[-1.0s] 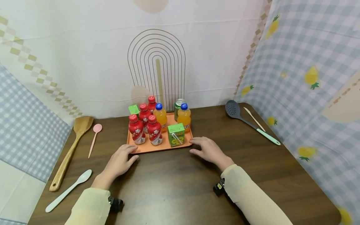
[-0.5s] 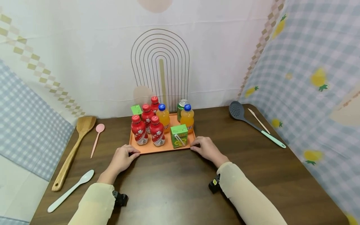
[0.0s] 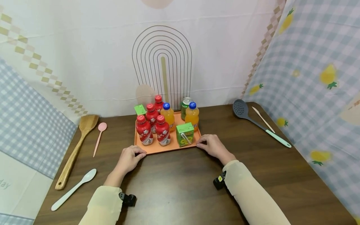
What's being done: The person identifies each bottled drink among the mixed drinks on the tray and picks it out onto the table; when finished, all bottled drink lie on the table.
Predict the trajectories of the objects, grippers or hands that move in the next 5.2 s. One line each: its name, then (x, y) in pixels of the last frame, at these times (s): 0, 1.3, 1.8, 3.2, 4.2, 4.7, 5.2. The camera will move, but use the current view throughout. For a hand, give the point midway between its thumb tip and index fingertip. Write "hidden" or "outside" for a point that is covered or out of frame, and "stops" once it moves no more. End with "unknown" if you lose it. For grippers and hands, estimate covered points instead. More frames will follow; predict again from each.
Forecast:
orange soda bottle with blue cap: (192, 116) (192, 116) (192, 116) (195, 117) (203, 139) (167, 155) (155, 156)
right hand: (198, 145) (201, 146) (203, 139) (199, 107) (205, 126) (167, 144) (151, 146)

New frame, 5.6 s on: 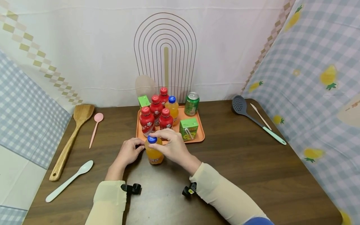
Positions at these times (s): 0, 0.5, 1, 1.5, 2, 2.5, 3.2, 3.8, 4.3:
red drink bottle: (166, 122) (166, 122) (166, 122) (166, 122) (166, 122) (164, 126) (165, 125) (168, 125) (177, 139)
right hand: (151, 140) (152, 140) (155, 139) (169, 113) (168, 113) (167, 113) (167, 114) (171, 113) (182, 126)

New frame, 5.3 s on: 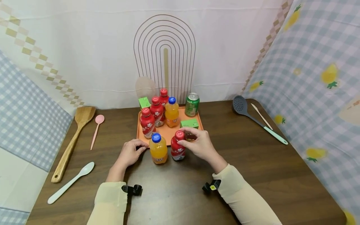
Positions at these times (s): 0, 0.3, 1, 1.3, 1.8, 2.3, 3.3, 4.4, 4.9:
red drink bottle: (148, 124) (148, 124) (148, 124) (148, 124) (148, 124) (148, 124) (148, 124) (151, 124) (163, 124)
right hand: (180, 136) (179, 136) (178, 137) (178, 137) (178, 137) (178, 137) (162, 112) (150, 114) (162, 114)

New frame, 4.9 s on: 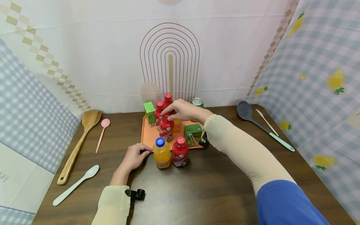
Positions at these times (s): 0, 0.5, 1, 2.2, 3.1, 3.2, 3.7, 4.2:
red drink bottle: (166, 128) (177, 128) (184, 123) (201, 121) (219, 134) (220, 137) (209, 148) (199, 151)
right hand: (166, 118) (176, 116) (184, 112) (202, 112) (224, 122) (224, 125) (213, 137) (202, 141)

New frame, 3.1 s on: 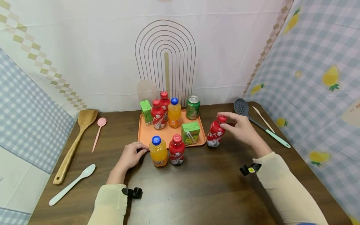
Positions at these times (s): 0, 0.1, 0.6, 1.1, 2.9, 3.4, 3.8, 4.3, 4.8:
red drink bottle: (216, 132) (216, 134) (206, 146) (195, 149) stops
right hand: (220, 120) (221, 123) (209, 135) (198, 139) (196, 140) (195, 140) (199, 132) (193, 114) (179, 102)

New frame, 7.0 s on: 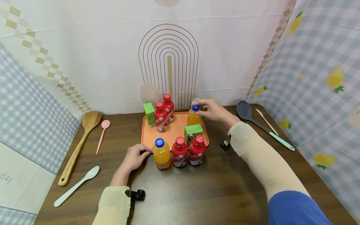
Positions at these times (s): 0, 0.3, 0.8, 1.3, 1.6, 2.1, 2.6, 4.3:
orange soda bottle with blue cap: (194, 119) (195, 119) (208, 118) (224, 132) (224, 140) (221, 155) (209, 166) (162, 176)
right hand: (195, 109) (197, 109) (211, 106) (226, 120) (228, 129) (225, 144) (210, 156) (158, 169)

